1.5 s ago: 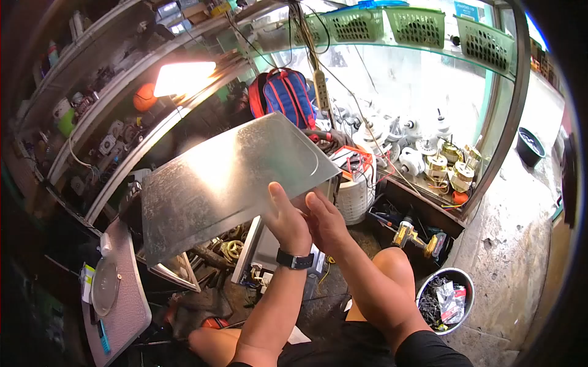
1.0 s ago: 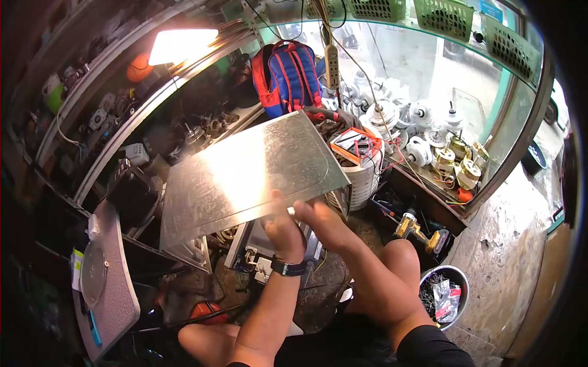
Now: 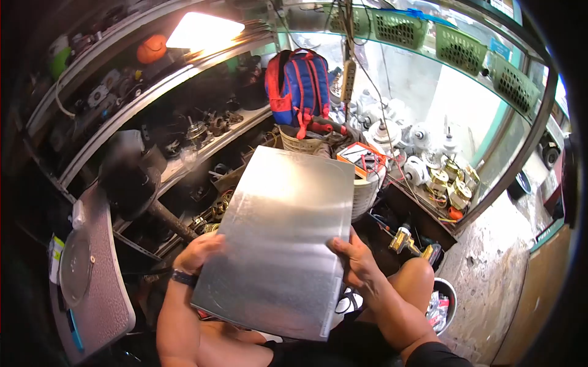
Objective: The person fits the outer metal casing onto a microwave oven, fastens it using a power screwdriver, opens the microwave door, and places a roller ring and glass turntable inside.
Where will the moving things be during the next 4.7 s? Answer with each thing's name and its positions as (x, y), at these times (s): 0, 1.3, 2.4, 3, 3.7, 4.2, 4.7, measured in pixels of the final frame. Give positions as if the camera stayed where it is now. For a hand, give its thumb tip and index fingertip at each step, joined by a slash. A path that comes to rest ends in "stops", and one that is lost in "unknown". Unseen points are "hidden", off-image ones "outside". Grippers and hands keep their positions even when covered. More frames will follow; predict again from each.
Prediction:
left hand: (217, 237)/(232, 237) (220, 266)/(213, 267) (213, 261)/(228, 259) (214, 256)/(229, 257) (212, 258)/(218, 257) (217, 260)/(210, 265) (224, 264)/(214, 266)
right hand: (333, 241)/(332, 221) (293, 238)/(298, 228) (325, 211)/(324, 209) (343, 240)/(339, 243) (337, 213)/(335, 215) stops

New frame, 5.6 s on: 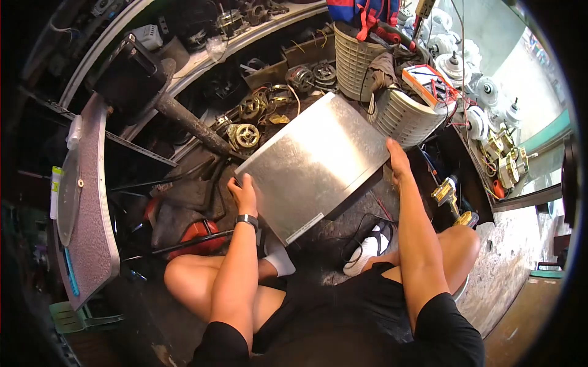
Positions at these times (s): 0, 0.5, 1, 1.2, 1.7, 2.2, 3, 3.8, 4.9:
silver metal microwave casing: (312, 167) (312, 166) (313, 168) (314, 171) (310, 169) (313, 168) (310, 160) (332, 161) (334, 161)
left hand: (245, 174)/(234, 177) (256, 177)/(236, 178) (261, 182)/(240, 184) (260, 186)/(243, 186) (252, 177)/(248, 175) (238, 186)/(258, 181) (243, 169)/(242, 166) (348, 110)/(338, 108) (354, 112)/(343, 113)
right hand: (389, 140)/(385, 139) (387, 140)/(385, 143) (377, 143)/(388, 145) (379, 143)/(388, 147) (370, 132)/(380, 136) (356, 120)/(361, 128) (351, 112)/(357, 117) (382, 120)/(375, 137) (393, 141)/(390, 152)

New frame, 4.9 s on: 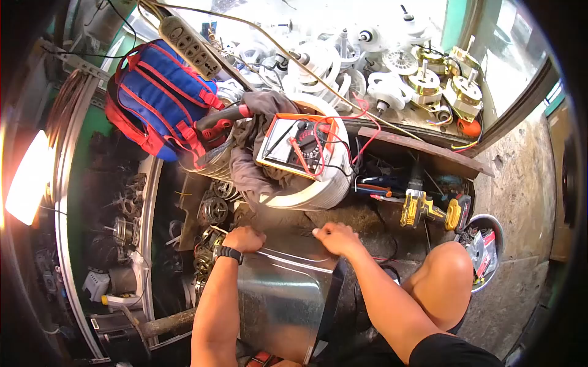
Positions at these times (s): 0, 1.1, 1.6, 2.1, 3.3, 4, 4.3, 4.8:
silver metal microwave casing: (279, 301) (288, 312) (284, 319) (278, 324) (278, 329) (276, 335) (280, 331) (274, 331)
left hand: (262, 236)/(256, 238) (268, 247)/(260, 248) (256, 258)/(250, 255) (231, 268)/(235, 258) (260, 260)/(256, 251) (258, 264)/(248, 256) (258, 261)/(247, 257) (253, 267)/(245, 258)
right hand: (315, 232)/(325, 233) (333, 250)/(342, 245) (321, 251)/(326, 243) (318, 258)/(325, 250) (308, 263)/(310, 253) (321, 260)/(325, 256) (318, 255)/(323, 252) (289, 252)/(303, 247)

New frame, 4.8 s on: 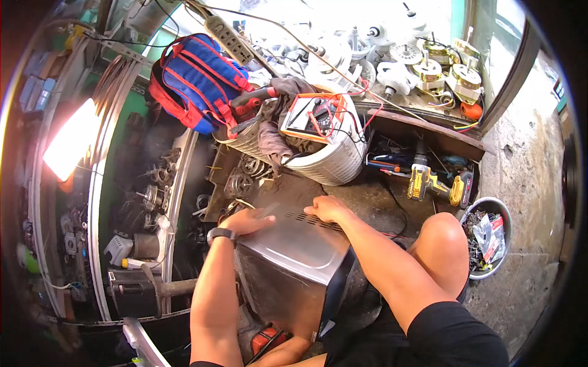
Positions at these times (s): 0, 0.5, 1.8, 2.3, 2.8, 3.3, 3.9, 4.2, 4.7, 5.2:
left hand: (272, 219)/(265, 215) (217, 229)/(234, 234) (271, 222)/(269, 215) (268, 219)/(267, 216) (266, 218)/(256, 216) (261, 218)/(248, 223) (258, 223)/(260, 223) (265, 224)/(266, 219) (269, 223)/(258, 223) (268, 223)/(257, 229)
right hand: (304, 211)/(318, 211) (300, 210)/(313, 210) (307, 214)/(318, 211) (303, 212)/(315, 209) (299, 210)/(306, 205) (292, 211)/(295, 206) (325, 224)/(330, 217) (335, 217)/(342, 215) stops

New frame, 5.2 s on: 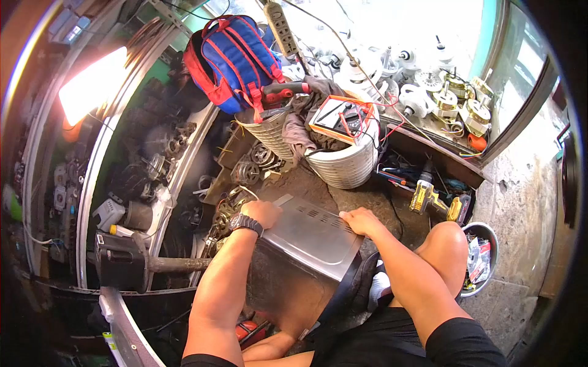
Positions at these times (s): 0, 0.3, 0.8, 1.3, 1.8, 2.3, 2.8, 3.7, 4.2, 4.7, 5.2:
silver metal microwave casing: (292, 280) (289, 279) (291, 273) (290, 270) (295, 257) (306, 241) (291, 258) (272, 259) (260, 241) (250, 233) (244, 229)
microwave oven body: (343, 290) (343, 290) (343, 290) (343, 290) (343, 290) (332, 284) (323, 279) (300, 282) (285, 272) (284, 251) (280, 242)
left hand: (281, 210)/(267, 214) (279, 211)/(266, 213) (277, 195)/(265, 204) (267, 198)/(260, 203) (262, 205)/(253, 198) (257, 250)/(245, 240) (291, 310)/(301, 300) (265, 297)/(276, 291) (239, 294)/(259, 287) (240, 288)/(241, 295) (231, 283)/(230, 287)
right hand: (341, 214)/(348, 218) (335, 211)/(339, 216) (352, 193)/(346, 207) (338, 203)/(347, 207) (343, 195)/(349, 196) (349, 194)/(354, 200) (351, 184)/(352, 191) (347, 186)/(348, 198) (315, 191)/(324, 194) (295, 182)/(310, 188) (299, 183)/(308, 186)

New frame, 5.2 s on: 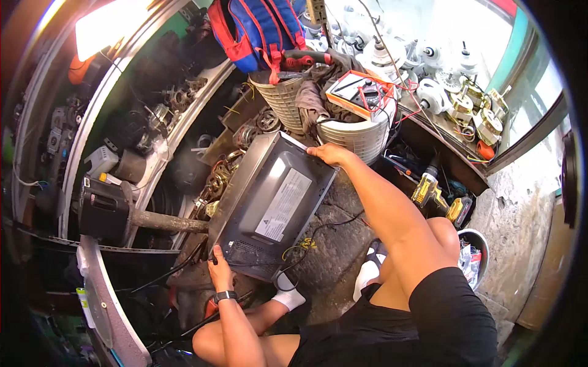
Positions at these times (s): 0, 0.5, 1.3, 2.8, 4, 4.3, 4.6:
silver metal microwave casing: (240, 191) (239, 188) (232, 185) (227, 186) stops
microwave oven body: (277, 207) (274, 207) (290, 193) (279, 193) stops
yellow and black cordless screwdriver: (437, 197) (437, 197) (437, 197) (432, 207) (395, 241) (385, 246) (384, 246)
left hand: (217, 246)/(214, 252) (218, 246)/(212, 250) (302, 136)/(275, 115) (293, 138)/(275, 129) (294, 139)/(279, 132) stops
right hand: (305, 151)/(312, 157) (304, 155)/(309, 157) (306, 149)/(310, 154) (424, 211)/(424, 210) (393, 247)/(395, 227) (386, 269)/(383, 247) (390, 295)/(381, 275)

